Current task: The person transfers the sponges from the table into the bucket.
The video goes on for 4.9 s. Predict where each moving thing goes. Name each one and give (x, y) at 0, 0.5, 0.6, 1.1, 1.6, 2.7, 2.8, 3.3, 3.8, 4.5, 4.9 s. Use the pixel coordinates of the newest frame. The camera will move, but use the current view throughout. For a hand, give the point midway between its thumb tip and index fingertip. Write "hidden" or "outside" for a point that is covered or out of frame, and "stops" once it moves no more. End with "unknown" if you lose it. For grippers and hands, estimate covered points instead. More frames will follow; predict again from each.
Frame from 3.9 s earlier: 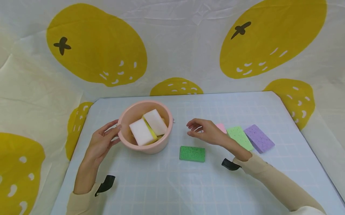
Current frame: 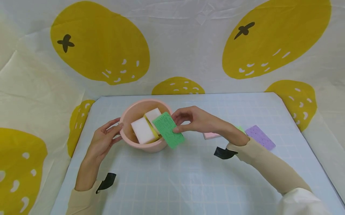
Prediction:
dark green sponge: (168, 130) (157, 123) (156, 122) (145, 120) (140, 123) (141, 128) stops
right hand: (172, 128) (161, 120) (159, 119) (148, 117) (142, 120) (144, 124) (145, 124) (153, 121) (165, 116) (187, 115) (196, 114)

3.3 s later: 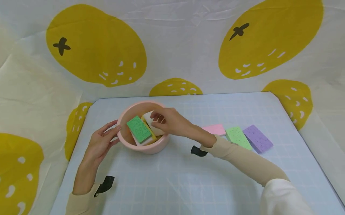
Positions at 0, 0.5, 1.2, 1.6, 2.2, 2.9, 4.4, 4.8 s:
pink sponge: (215, 130) (215, 130) (215, 130) (215, 130) (215, 130) (215, 130) (210, 134) (205, 132)
right hand: (150, 122) (162, 118) (184, 116) (193, 115) (204, 115) (210, 124) (209, 131) (207, 129)

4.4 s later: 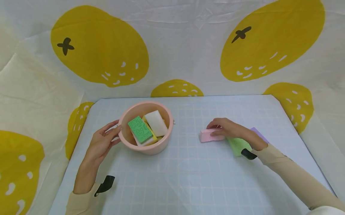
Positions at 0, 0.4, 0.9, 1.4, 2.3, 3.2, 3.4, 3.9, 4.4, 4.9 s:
pink sponge: (212, 135) (207, 132) (200, 128) (194, 121) (174, 115) (155, 117) (153, 119) (152, 119) (153, 123) (154, 124)
right hand: (210, 133) (207, 130) (203, 126) (198, 119) (178, 111) (157, 114) (155, 116) (152, 117) (150, 119) (153, 118)

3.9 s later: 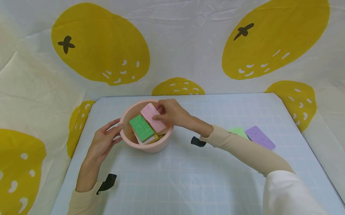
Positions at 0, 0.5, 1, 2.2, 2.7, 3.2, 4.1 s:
right hand: (153, 116) (151, 118) (154, 116) (188, 112) (203, 113) (216, 118) (236, 128)

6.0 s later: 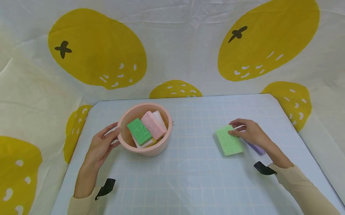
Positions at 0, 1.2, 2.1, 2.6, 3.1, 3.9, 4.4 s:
light green sponge: (230, 140) (206, 126) (178, 120) (155, 121) (140, 129) stops
right hand: (230, 129) (209, 114) (181, 106) (157, 108) (140, 117) (147, 119) (161, 116)

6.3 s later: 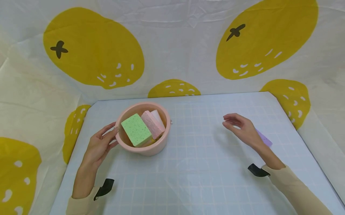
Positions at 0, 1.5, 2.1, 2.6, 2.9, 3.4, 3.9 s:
purple sponge: (265, 139) (255, 139) (254, 140) (246, 134) (242, 130) (230, 124) (217, 119)
right hand: (225, 122) (260, 132) (257, 133) (253, 128) (250, 123) (239, 117) (227, 112)

